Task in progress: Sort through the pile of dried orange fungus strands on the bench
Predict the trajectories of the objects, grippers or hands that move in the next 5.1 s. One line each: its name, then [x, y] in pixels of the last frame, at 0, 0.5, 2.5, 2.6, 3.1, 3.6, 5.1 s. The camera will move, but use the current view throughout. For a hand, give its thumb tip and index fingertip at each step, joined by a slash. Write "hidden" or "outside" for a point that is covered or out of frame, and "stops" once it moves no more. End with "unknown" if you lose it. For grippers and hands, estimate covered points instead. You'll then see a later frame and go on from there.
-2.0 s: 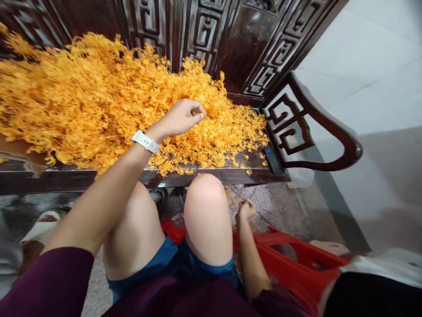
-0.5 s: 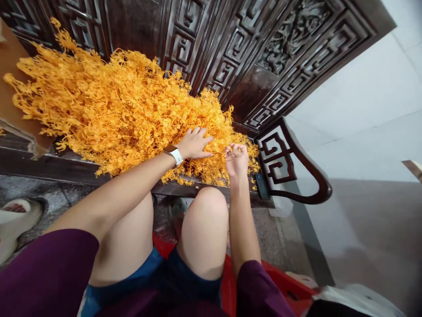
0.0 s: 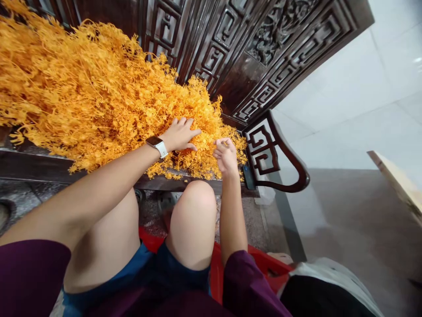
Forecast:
branched orange fungus strand: hidden [209, 139] [243, 157] [235, 148] [255, 94] hidden [207, 103]
left hand: [197, 149]/[198, 134] [206, 142]/[199, 128] [189, 136]/[193, 119] [195, 137]/[200, 112] [212, 139]/[211, 128] [221, 127]/[214, 118] [208, 101]/[208, 75]
right hand: [216, 140]/[221, 144] [205, 134]/[206, 140] [253, 150]/[261, 155] [252, 137]/[262, 144] [319, 63]/[317, 76] unknown

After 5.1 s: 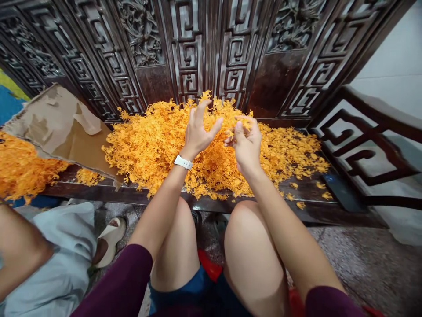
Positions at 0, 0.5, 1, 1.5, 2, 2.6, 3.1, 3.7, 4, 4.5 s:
branched orange fungus strand: [223, 128] [223, 128] [218, 131] [221, 138] [218, 135] [225, 139] [224, 142] [230, 141] stops
left hand: [225, 125]/[221, 106] [219, 124]/[217, 123] [216, 125]/[222, 123] [229, 121]/[212, 138] [221, 120]/[217, 123] [228, 123]/[220, 137] [225, 122]/[220, 137] [227, 114]/[228, 136] [227, 114]/[226, 135] [231, 115]/[228, 135]
right hand: [237, 118]/[237, 120] [234, 122]/[236, 131] [217, 132]/[221, 134] [217, 134]/[225, 136] [221, 131]/[224, 135] [229, 127]/[230, 138] [228, 128]/[227, 136] [236, 126]/[233, 131] [233, 128]/[235, 134] [239, 124]/[236, 136]

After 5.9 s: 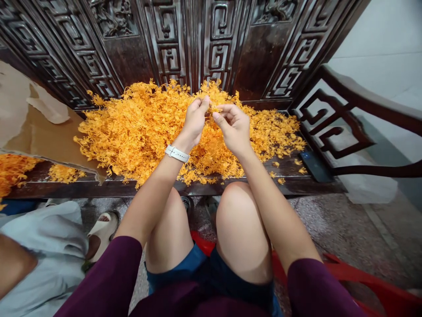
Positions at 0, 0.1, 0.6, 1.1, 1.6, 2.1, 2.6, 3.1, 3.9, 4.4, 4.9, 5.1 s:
branched orange fungus strand: [211, 110] [212, 111] [217, 116] [217, 114] [198, 105] [211, 113] [231, 108] [233, 119] [231, 118] [232, 119] [212, 97] [208, 98]
left hand: [212, 90]/[208, 104] [209, 87]/[208, 104] [219, 93]/[217, 112] [215, 92]/[216, 115] [194, 81]/[200, 98] [219, 98]/[220, 105] [233, 132]/[242, 107] [230, 109]/[236, 113] [230, 113]/[233, 114] [242, 112]/[228, 131] [208, 86]/[215, 110] [199, 82]/[214, 102]
right hand: [212, 115]/[215, 110] [216, 112]/[217, 111] [225, 103]/[225, 114] [226, 104]/[223, 119] [230, 154]/[225, 147] [268, 118]/[248, 124] [234, 116]/[237, 118] [240, 117]/[238, 127] [233, 124]/[232, 124] [239, 121]/[236, 133] [268, 111]/[255, 127] [222, 140]/[221, 136]

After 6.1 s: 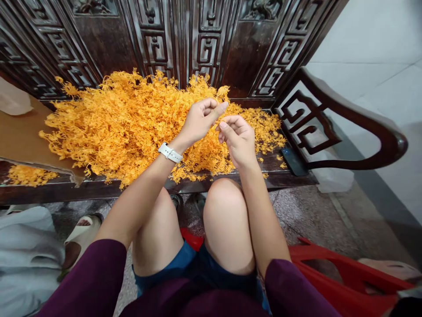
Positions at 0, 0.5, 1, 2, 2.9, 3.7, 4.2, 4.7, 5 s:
branched orange fungus strand: [221, 107] [222, 106] [197, 101] [222, 110] [227, 117] [219, 107] [201, 97] [216, 105] [218, 109]
left hand: [230, 102]/[216, 117] [229, 100]/[223, 113] [192, 76]/[205, 91] [229, 111]/[228, 114] [230, 120]/[229, 117] [228, 106]/[230, 108] [208, 97]/[208, 91] [231, 116]/[221, 105] [228, 113]/[223, 105]
right hand: [221, 121]/[221, 123] [221, 126]/[222, 127] [208, 158]/[205, 152] [222, 124]/[227, 126] [233, 119]/[243, 114] [257, 124]/[257, 118] [260, 132]/[253, 132] [228, 120]/[228, 121] [233, 121]/[231, 126]

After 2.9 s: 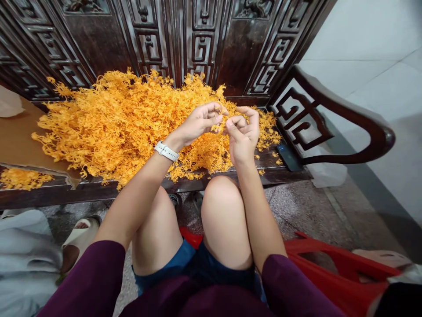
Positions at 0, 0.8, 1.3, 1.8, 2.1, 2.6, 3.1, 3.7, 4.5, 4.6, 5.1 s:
branched orange fungus strand: [223, 114] [214, 105] [196, 95] [211, 102] [213, 107] [221, 112] [214, 109] [222, 133] [222, 124] [223, 124] [225, 122]
left hand: [225, 118]/[225, 115] [223, 104]/[225, 106] [203, 95]/[203, 89] [227, 114]/[216, 103] [224, 110]/[218, 103] [227, 120]/[224, 106] [223, 115]/[223, 106] [212, 143]/[225, 140] [233, 113]/[219, 123] [231, 110]/[220, 122] [229, 109]/[223, 122]
right hand: [228, 117]/[238, 111] [251, 121]/[252, 115] [254, 128]/[249, 129] [223, 117]/[224, 119] [228, 118]/[227, 123] [235, 122]/[235, 129] [229, 175]/[221, 172] [237, 113]/[239, 115] [230, 119]/[229, 124] [229, 120]/[228, 124] [233, 118]/[233, 124]

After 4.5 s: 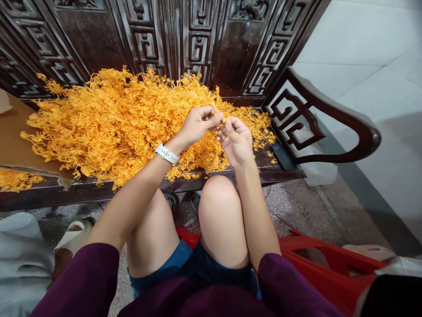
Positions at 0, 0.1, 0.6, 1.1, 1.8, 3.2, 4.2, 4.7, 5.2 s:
branched orange fungus strand: [220, 123] [220, 123] [223, 121] [224, 123] [199, 95] [224, 106] [218, 123] [205, 101] [209, 113]
left hand: [230, 112]/[217, 122] [228, 109]/[217, 121] [227, 109]/[220, 122] [222, 110]/[219, 120] [214, 115]/[220, 113] [231, 112]/[218, 126] [229, 112]/[215, 126] [207, 87]/[211, 105] [214, 110]/[211, 121]
right hand: [227, 118]/[227, 123] [226, 119]/[225, 123] [230, 117]/[230, 124] [235, 125]/[235, 126] [269, 116]/[260, 104] [232, 118]/[232, 122] [233, 122]/[231, 125] [245, 122]/[241, 119] [271, 114]/[245, 115]

